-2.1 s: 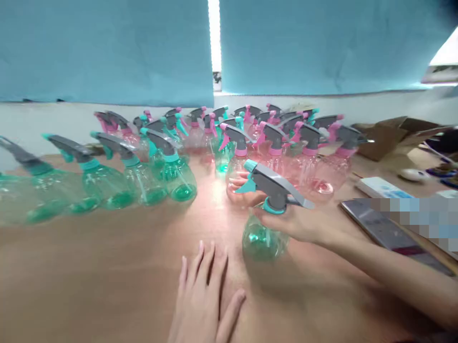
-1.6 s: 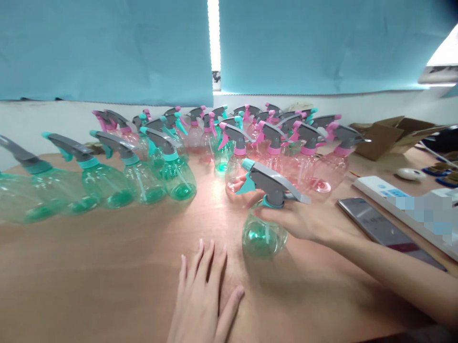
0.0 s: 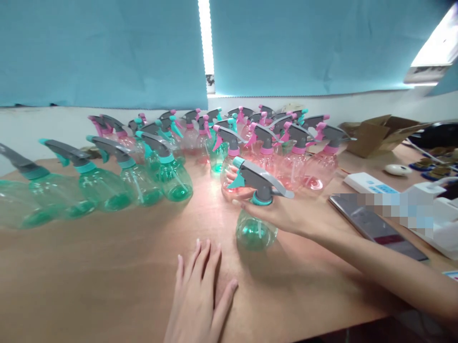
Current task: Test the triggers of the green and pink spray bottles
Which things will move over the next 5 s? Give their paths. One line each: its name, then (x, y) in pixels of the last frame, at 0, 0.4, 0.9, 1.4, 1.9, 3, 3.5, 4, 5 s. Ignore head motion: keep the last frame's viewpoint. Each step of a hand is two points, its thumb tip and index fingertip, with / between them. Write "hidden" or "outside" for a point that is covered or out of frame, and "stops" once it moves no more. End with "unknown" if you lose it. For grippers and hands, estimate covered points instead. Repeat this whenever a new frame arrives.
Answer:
green spray bottle: (259, 210) (259, 211) (258, 212) (258, 213) (236, 208) (201, 172) stops
pink spray bottle: (232, 162) (232, 162) (232, 162) (232, 162) (232, 162) (232, 162) (232, 162) (232, 165) (257, 210)
left hand: (225, 278)/(221, 247) (224, 279)/(221, 248) (226, 280)/(223, 250) (226, 279)/(223, 251) (228, 281)/(223, 253) (227, 285)/(223, 256) (225, 282)/(222, 254) (224, 280)/(221, 254) (226, 278)/(226, 253)
right hand: (239, 199)/(239, 203) (233, 207)/(238, 202) (252, 234)/(259, 203) (254, 238)/(261, 202) (234, 230)/(241, 196) (199, 182)/(213, 160) (235, 169)/(244, 157) (227, 168)/(237, 155) (253, 219)/(273, 217)

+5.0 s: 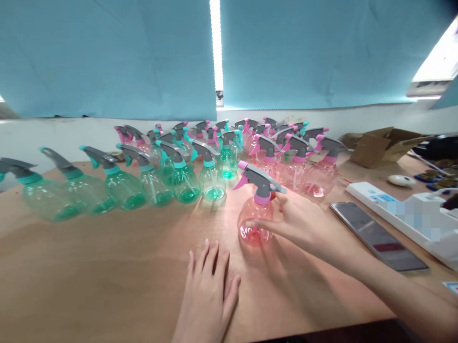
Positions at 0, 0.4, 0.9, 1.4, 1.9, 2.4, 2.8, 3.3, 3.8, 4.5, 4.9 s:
pink spray bottle: (259, 210) (269, 221) (264, 217) (264, 211) (253, 202) stops
right hand: (255, 218)/(274, 217) (266, 241)/(261, 200) (254, 212)/(235, 189) (264, 209)/(273, 212) (258, 205)/(233, 191) (241, 206)/(227, 183) (243, 205)/(228, 181) (245, 204)/(221, 185) (251, 208)/(229, 188) (247, 206)/(229, 185) (248, 205)/(229, 184)

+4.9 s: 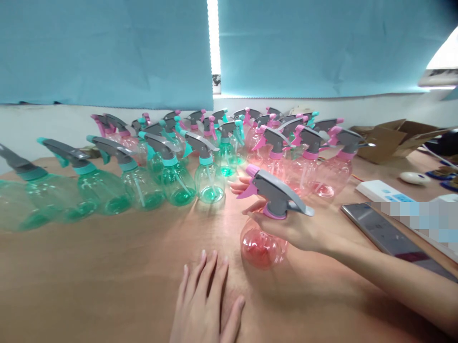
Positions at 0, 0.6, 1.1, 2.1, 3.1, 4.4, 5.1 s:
right hand: (256, 215)/(232, 188) (255, 213)/(233, 185) (257, 213)/(237, 187) (258, 217)/(231, 192) (256, 217)/(233, 188) (250, 215)/(237, 193) (253, 216)/(236, 208)

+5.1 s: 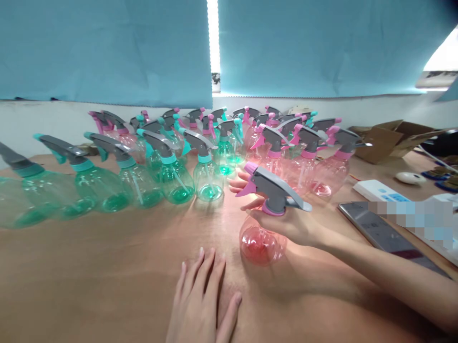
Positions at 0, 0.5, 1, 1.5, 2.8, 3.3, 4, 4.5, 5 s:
pink spray bottle: (268, 219) (269, 220) (271, 220) (273, 221) (256, 206) (240, 171) stops
pink spray bottle: (273, 163) (273, 163) (273, 163) (273, 163) (273, 163) (273, 163) (273, 163) (274, 165) (290, 185)
left hand: (229, 292)/(224, 259) (228, 292)/(225, 259) (227, 291)/(225, 259) (227, 290)/(225, 258) (229, 290)/(226, 260) (229, 290)/(227, 261) (236, 285)/(231, 252) (246, 274)/(237, 244) (246, 273)/(236, 244)
right hand: (250, 213)/(233, 206) (249, 212)/(231, 191) (258, 217)/(234, 194) (258, 217)/(237, 200) (252, 220)/(259, 193) (236, 178)/(242, 160) (279, 172)/(280, 166) (264, 173)/(274, 154) (274, 197)/(286, 178)

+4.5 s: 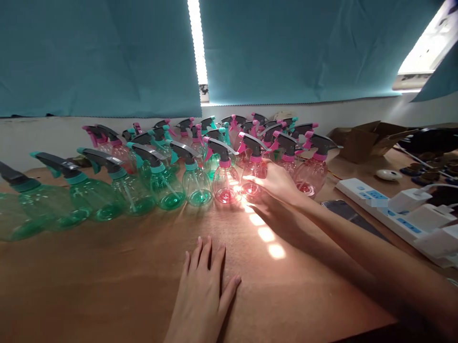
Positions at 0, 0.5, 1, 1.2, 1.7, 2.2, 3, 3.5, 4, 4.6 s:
pink spray bottle: (254, 171) (263, 190) (229, 252) (215, 275) (209, 296) (201, 291) (202, 267) (198, 262) (210, 263) (204, 279)
left hand: (232, 274)/(225, 247) (233, 273)/(224, 246) (233, 285)/(203, 240) (234, 293)/(199, 238) (243, 308)/(224, 249) (218, 298)/(205, 255) (219, 297)/(207, 256) stops
right hand: (249, 178)/(259, 160) (256, 200)/(269, 182) (239, 267)/(246, 227) (234, 288)/(233, 244) (209, 272)/(197, 239) (237, 242)/(208, 220) (235, 235)/(218, 214) (232, 245)/(213, 201) (231, 249)/(217, 209) (229, 245)/(212, 201)

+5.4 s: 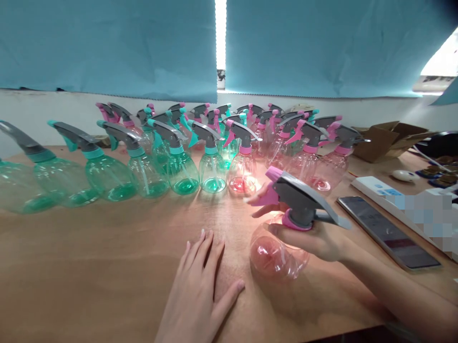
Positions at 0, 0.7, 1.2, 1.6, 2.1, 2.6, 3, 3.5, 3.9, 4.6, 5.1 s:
right hand: (270, 222)/(252, 209) (264, 222)/(248, 177) (263, 221)/(249, 174) (265, 222)/(246, 187) (268, 223)/(250, 199) unknown

